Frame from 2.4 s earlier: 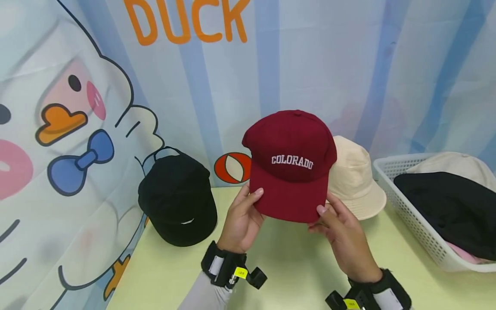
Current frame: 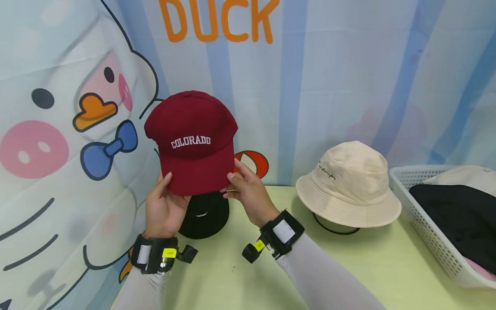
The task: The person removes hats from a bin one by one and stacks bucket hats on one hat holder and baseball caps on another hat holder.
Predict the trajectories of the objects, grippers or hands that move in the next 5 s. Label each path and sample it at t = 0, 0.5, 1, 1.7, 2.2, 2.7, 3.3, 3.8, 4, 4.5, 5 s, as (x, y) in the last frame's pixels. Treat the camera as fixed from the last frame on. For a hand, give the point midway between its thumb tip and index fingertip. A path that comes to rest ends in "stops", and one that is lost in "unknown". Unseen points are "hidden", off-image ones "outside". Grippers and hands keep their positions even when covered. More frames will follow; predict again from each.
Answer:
maroon Colorado baseball cap: (193, 141) (189, 152) (187, 164) (187, 173) (190, 180) (192, 184) (193, 188) (194, 190) (194, 191) stops
left hand: (176, 163) (177, 175) (174, 186) (176, 194) (180, 202) (182, 208) (185, 214) (185, 217) stops
right hand: (229, 164) (225, 172) (222, 180) (221, 188) (225, 194) (226, 199) (226, 206) (226, 209) stops

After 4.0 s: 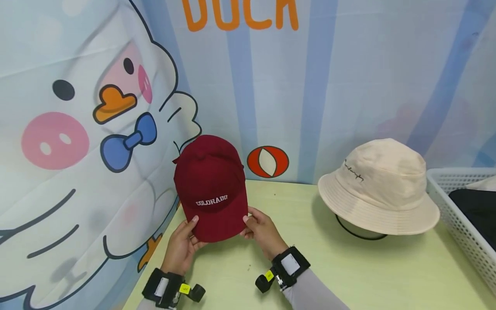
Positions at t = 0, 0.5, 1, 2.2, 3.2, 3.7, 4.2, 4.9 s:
left hand: (202, 213) (204, 214) (204, 214) (199, 216) (197, 217) (206, 217) (219, 215) (238, 207)
right hand: (242, 207) (242, 208) (242, 210) (248, 211) (247, 211) (247, 211) (252, 215) (262, 216)

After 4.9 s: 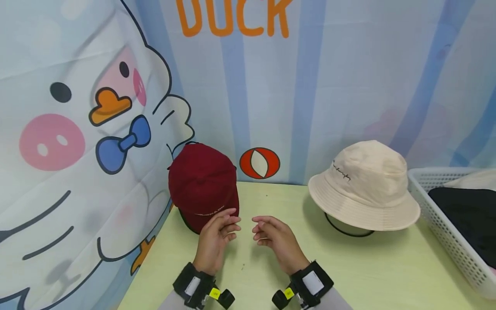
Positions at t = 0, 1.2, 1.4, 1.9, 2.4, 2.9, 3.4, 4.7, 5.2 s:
left hand: (232, 208) (265, 193) (272, 192) (289, 192) (292, 195) (296, 198) (297, 199) (301, 203) (302, 203)
right hand: (255, 216) (300, 208) (310, 206) (337, 201) (369, 200) (403, 201) (430, 206) (480, 223) (477, 227)

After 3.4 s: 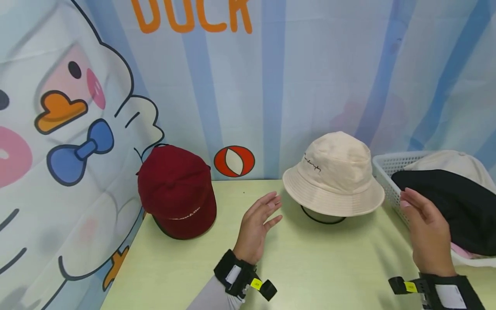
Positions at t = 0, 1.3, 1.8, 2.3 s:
right hand: (392, 190) (433, 202) (432, 205) (431, 217)

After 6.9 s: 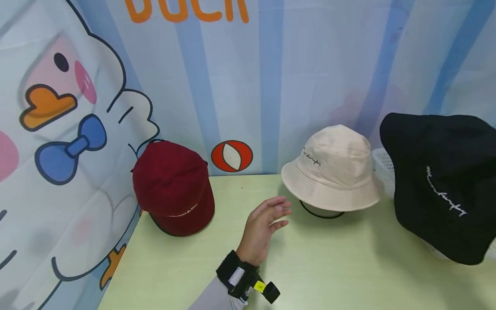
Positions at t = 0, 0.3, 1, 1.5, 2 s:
black bucket hat with white script: hidden hidden hidden (373, 202) (348, 208)
left hand: (280, 199) (282, 199) (287, 202) (293, 203) (293, 204)

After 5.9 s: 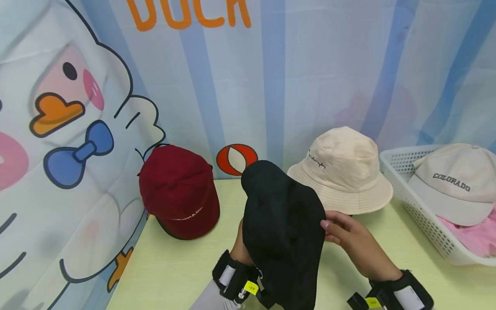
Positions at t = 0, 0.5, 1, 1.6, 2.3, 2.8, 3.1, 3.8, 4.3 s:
black bucket hat with white script: (284, 232) (291, 228) (298, 225) (303, 221) (312, 212) (325, 194) (332, 184) (340, 166) (343, 153)
right hand: (313, 213) (324, 210) (334, 205) (341, 200) (353, 194) (367, 177) (375, 168) (387, 154) (391, 143)

